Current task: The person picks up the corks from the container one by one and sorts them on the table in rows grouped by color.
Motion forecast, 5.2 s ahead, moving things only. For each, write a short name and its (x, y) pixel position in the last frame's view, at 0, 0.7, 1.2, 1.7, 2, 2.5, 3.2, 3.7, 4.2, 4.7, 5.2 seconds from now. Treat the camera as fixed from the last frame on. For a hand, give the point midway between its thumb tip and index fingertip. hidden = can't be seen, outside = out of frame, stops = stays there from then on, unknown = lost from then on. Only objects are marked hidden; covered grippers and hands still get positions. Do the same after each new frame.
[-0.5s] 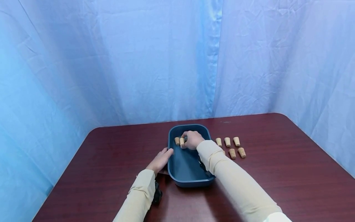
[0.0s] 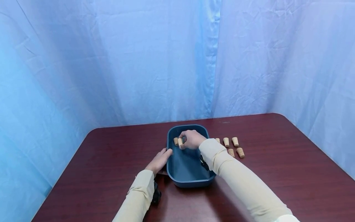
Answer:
light beige cork: (180, 142) (185, 136) (193, 133) (205, 130) (214, 129) (229, 131) (243, 136) (246, 140) stops
right hand: (182, 143) (187, 137) (195, 135) (207, 132) (216, 131) (230, 132) (244, 136) (248, 141) stops

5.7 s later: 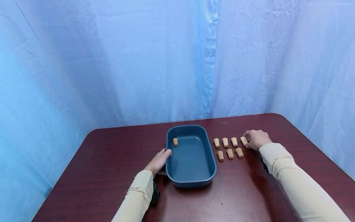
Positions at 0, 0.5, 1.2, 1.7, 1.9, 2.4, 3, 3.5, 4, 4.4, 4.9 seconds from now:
right hand: (248, 142) (248, 141) (249, 142) (247, 138) (241, 134) (221, 132) (202, 135) (191, 134) (185, 133) (181, 135) (178, 140)

